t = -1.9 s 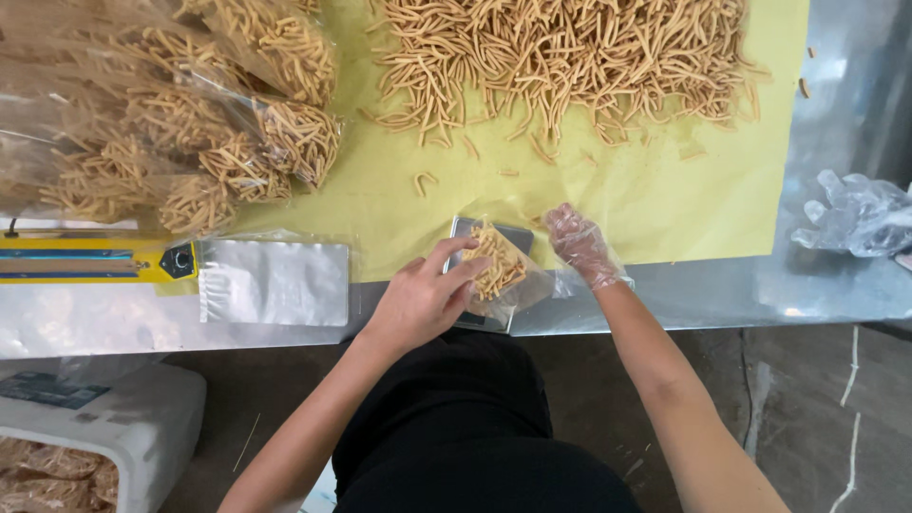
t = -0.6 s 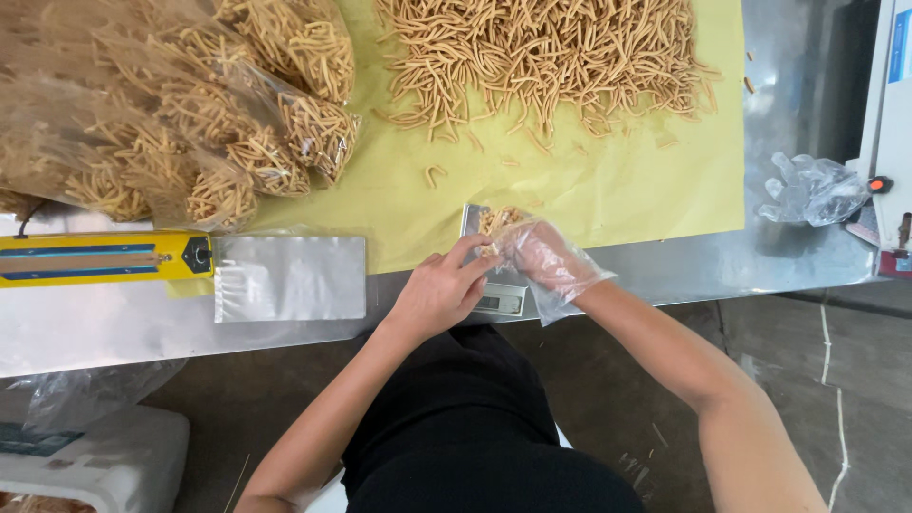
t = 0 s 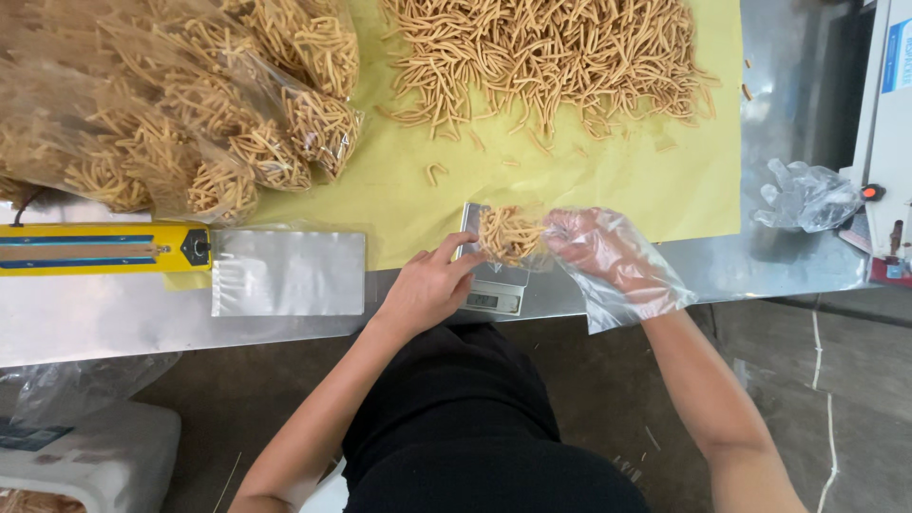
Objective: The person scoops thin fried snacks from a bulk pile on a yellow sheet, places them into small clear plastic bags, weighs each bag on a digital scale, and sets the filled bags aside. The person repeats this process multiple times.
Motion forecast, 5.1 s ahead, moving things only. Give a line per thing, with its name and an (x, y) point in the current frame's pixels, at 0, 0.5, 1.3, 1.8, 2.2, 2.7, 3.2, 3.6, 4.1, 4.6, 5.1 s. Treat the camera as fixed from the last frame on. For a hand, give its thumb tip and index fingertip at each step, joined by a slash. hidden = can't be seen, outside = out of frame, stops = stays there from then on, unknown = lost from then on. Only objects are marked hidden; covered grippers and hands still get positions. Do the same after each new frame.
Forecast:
small clear plastic snack bag: (510, 235) (524, 236) (529, 230) (62, 163) outside outside hidden hidden hidden hidden hidden
small clear plastic snack bag: hidden hidden hidden hidden hidden hidden (262, 269) (262, 269) (260, 265) (251, 268) outside
left hand: (464, 280)/(481, 257) (495, 257)/(514, 233) (517, 238)/(533, 186) outside unknown
right hand: (573, 218)/(555, 216) (669, 161)/(678, 136) (635, 215)/(644, 201) (563, 173)/(567, 155) (552, 165)/(555, 148) (533, 174)/(536, 157) (519, 204)/(527, 187) (532, 222)/(542, 207) (531, 224)/(539, 208) (525, 178)/(502, 184) (443, 106)/(395, 86)

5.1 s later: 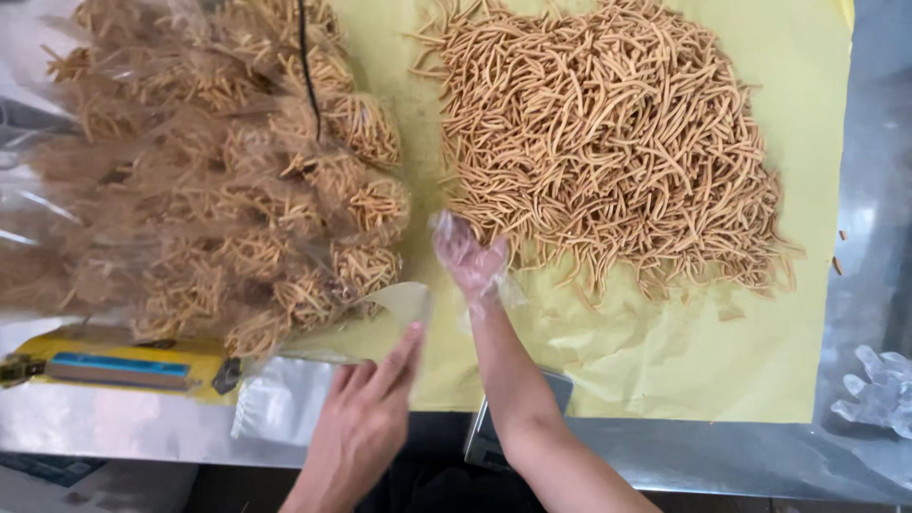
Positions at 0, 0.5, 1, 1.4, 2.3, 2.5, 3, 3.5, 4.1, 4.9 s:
small clear plastic snack bag: (382, 313) (512, 121) (472, 178) (483, 211) (518, 164) (514, 172) (502, 240) (527, 259) (538, 246) (529, 241)
left hand: (394, 394)/(410, 337) (472, 266)/(494, 219) (481, 250)/(496, 210) (519, 251)/(529, 218) (496, 252)/(498, 184) (497, 253)/(499, 181) (500, 274)/(497, 210) (507, 280)/(537, 214) (508, 292)/(532, 229) (499, 291)/(517, 234)
right hand: (504, 236)/(460, 214) (530, 219)/(504, 185) (590, 205)/(601, 182) (602, 235)/(633, 199) (603, 78)/(627, 38) (591, 125)/(613, 71) (594, 242)/(601, 191) (628, 231)/(663, 200) (660, 303)/(654, 287) (561, 216)/(628, 205)

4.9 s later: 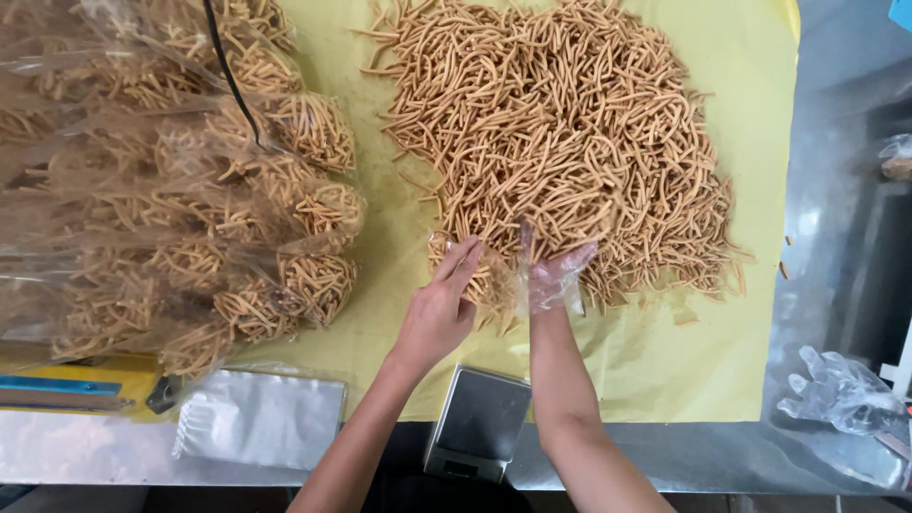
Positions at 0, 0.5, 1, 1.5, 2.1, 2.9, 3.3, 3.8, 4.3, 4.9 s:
small clear plastic snack bag: (477, 274) (478, 258) (474, 299) (458, 387) (518, 421) (515, 404) (503, 375) (502, 380) (502, 382) (518, 405)
left hand: (460, 304)/(477, 244) (476, 293)/(494, 229) (454, 339)/(455, 270) (463, 449)/(480, 390) (521, 471)/(551, 428) (489, 437)/(497, 393) (475, 427)/(479, 389) (478, 424)/(480, 379) (491, 436)/(490, 386) (492, 451)/(495, 403)
right hand: (525, 220)/(591, 209) (615, 280)/(608, 217) (627, 214)/(623, 212) (587, 362)/(585, 339) (627, 426)/(634, 412) (525, 429)/(519, 413) (514, 409)/(508, 387) (510, 412)/(508, 388) (521, 401)/(514, 380) (650, 381)/(659, 333)

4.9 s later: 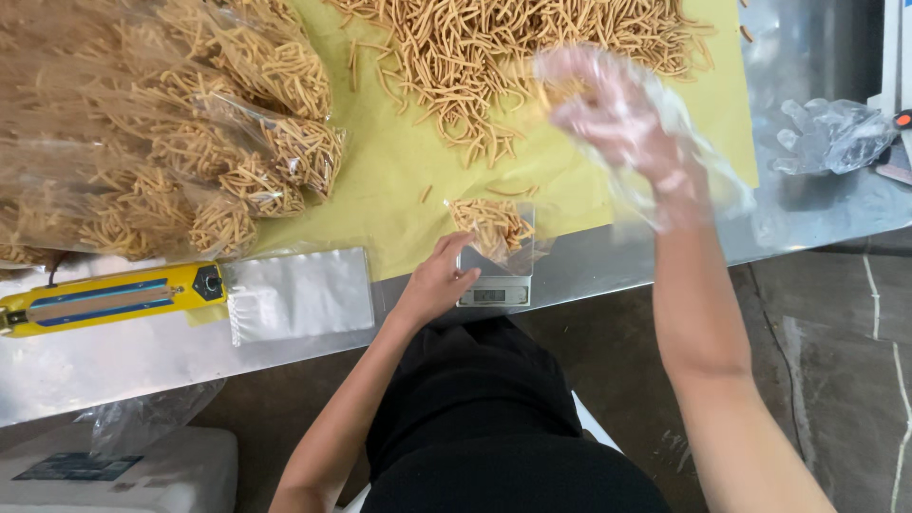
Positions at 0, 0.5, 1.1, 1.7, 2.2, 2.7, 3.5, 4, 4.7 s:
small clear plastic snack bag: (492, 228) (490, 230) (476, 211) (482, 217) (489, 224) (490, 220) (490, 215) (513, 201) (496, 200)
left hand: (477, 274)/(472, 234) (478, 254)/(477, 218) (482, 254)/(481, 221) (475, 257)/(474, 225) (480, 258)/(480, 225) (480, 257)/(481, 224) (475, 252)/(476, 223) (512, 208)/(518, 179) (477, 210)/(486, 173)
right hand: (580, 123)/(575, 70) (606, 217)/(602, 208) (492, 229)/(489, 219) (508, 228)/(507, 217) (612, 125)/(620, 106) (535, 215)/(527, 210) (565, 195)/(560, 181) (634, 185)/(646, 183) (607, 219)/(616, 211)

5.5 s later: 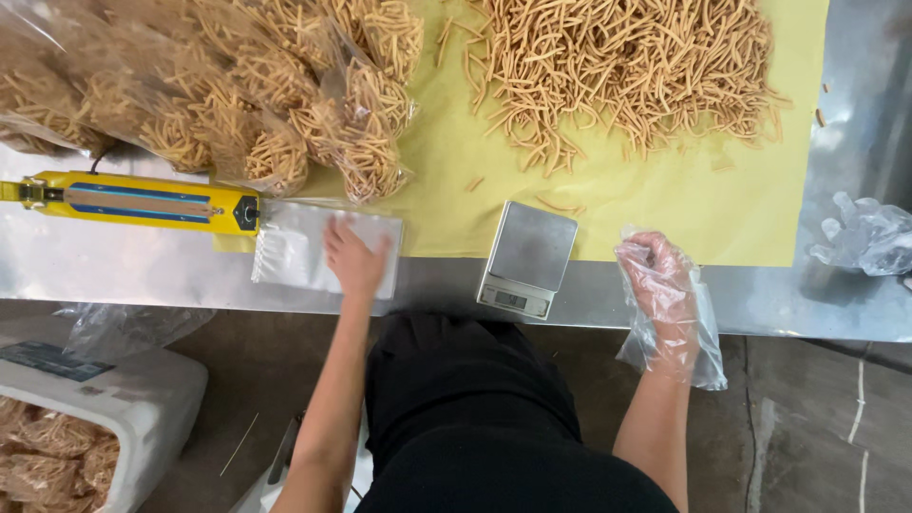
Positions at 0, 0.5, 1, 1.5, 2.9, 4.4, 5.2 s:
small clear plastic snack bag: (325, 249) (325, 249) (330, 255) (401, 234) (562, 96) (627, 56) (611, 86)
left hand: (382, 237)/(344, 215) (374, 278)/(372, 276) (354, 273)/(366, 263) (410, 231)/(409, 222) (590, 117)/(602, 89) (613, 111)/(611, 35) (586, 131)/(613, 62)
right hand: (617, 254)/(628, 244) (603, 253)/(613, 242) (630, 227)/(631, 223) (805, 161)/(781, 163) (738, 101)/(710, 68) (697, 220)/(664, 225) (758, 87)/(730, 64)

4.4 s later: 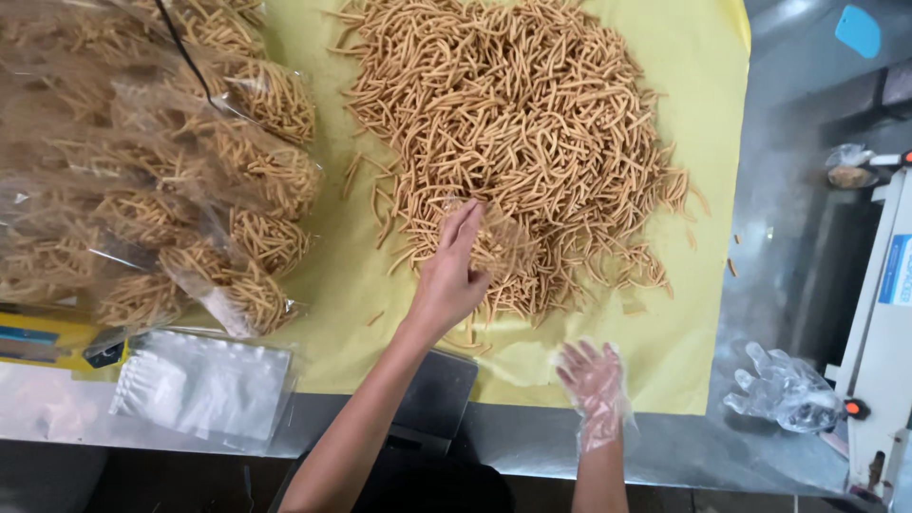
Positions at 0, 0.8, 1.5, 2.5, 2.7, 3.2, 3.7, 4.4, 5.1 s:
small clear plastic snack bag: (477, 239) (471, 256) (477, 278) (469, 270) (474, 269) (459, 274) (450, 280) (429, 393) (436, 405)
left hand: (481, 273)/(476, 201) (462, 281)/(485, 219) (481, 314)/(485, 252) (457, 303)/(455, 246) (464, 300)/(460, 237) (431, 277)/(458, 235) (431, 298)/(452, 242) (441, 439)/(476, 406) (434, 468)/(460, 414)
right hand: (602, 339)/(576, 335) (632, 247)/(609, 218) (655, 241)/(638, 234) (543, 280)/(532, 273) (530, 249)/(516, 239) (484, 269)/(472, 246) (615, 292)/(611, 280) (583, 319)/(585, 309) (499, 315)/(499, 304)

